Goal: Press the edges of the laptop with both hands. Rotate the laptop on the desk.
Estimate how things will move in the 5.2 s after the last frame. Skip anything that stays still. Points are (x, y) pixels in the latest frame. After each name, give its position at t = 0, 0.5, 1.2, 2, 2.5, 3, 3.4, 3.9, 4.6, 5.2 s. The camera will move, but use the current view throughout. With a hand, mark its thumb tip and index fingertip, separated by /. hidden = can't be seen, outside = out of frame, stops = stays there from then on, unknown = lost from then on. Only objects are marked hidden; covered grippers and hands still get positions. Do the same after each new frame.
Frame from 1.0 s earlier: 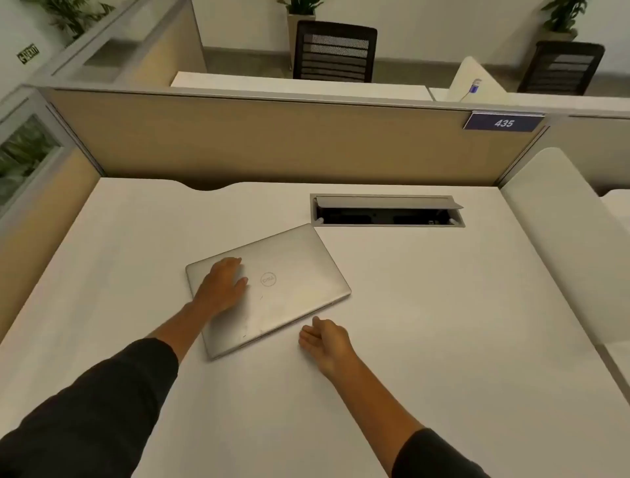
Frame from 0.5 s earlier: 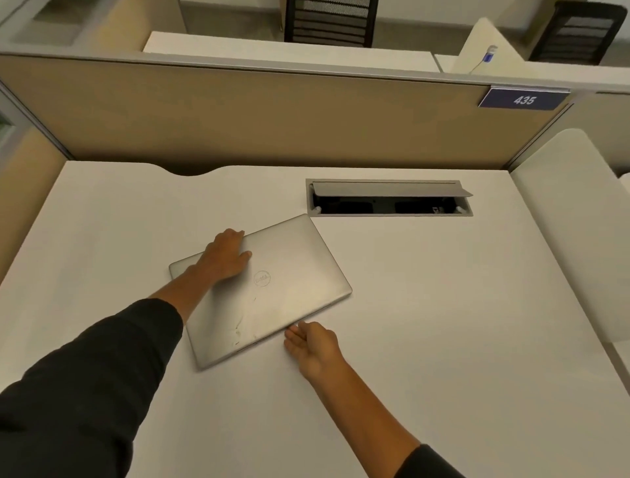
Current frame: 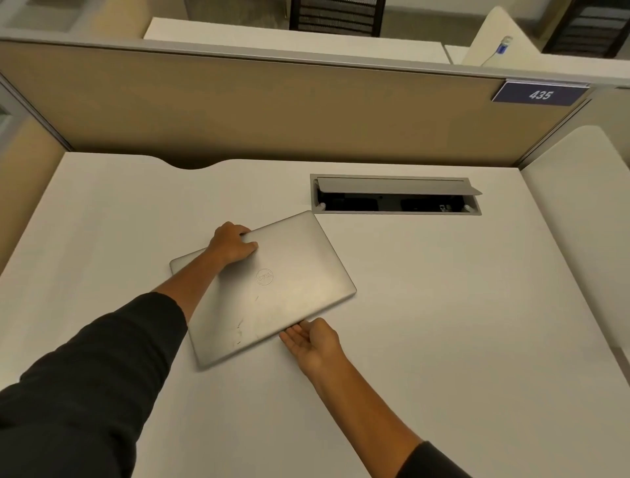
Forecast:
silver Dell laptop: (265, 279) (264, 283) (259, 300) (298, 304) (315, 301) (316, 299) (317, 299) (318, 298) (316, 297) (322, 280)
left hand: (255, 244)/(246, 233) (243, 245)/(245, 246) (219, 273)/(218, 278) (251, 300)/(259, 318) (277, 315)/(293, 326) (289, 321)/(290, 330) (249, 269)/(222, 262) (261, 252)/(261, 257) (266, 250)/(262, 248) (260, 254)/(253, 256)
right hand: (302, 331)/(293, 324) (300, 330)/(293, 321) (315, 321)/(308, 318) (336, 256)/(332, 270) (339, 233)/(338, 250) (336, 251)/(337, 264) (376, 318)/(393, 304) (382, 355)/(390, 346) (380, 352)/(386, 353) (390, 288)/(393, 300)

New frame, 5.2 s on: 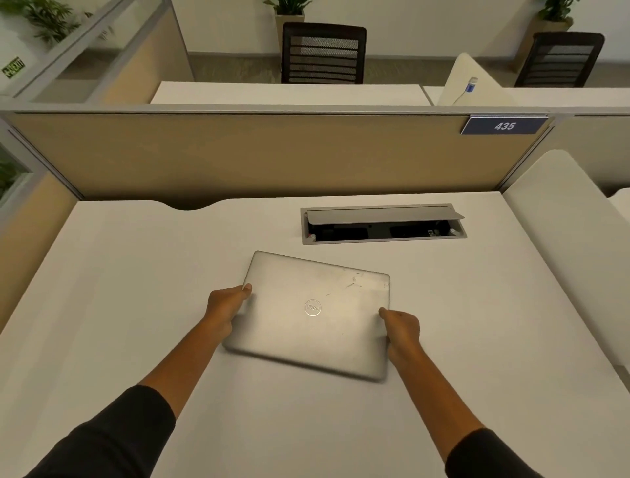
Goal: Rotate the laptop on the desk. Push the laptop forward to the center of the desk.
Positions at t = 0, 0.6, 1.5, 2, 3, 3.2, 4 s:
silver Dell laptop: (313, 309) (325, 299) (328, 293) stops
left hand: (252, 286)/(246, 288) (259, 289)/(255, 297) (264, 284)/(261, 295) (263, 287)/(263, 295) (267, 300)/(266, 303) (266, 298)/(258, 299) (268, 298)/(254, 296)
right hand: (378, 314)/(383, 326) (390, 290)/(396, 299) (390, 287)/(395, 289) (390, 289)/(393, 292) (380, 293)/(387, 293) (379, 293)/(393, 287) (378, 293)/(395, 286)

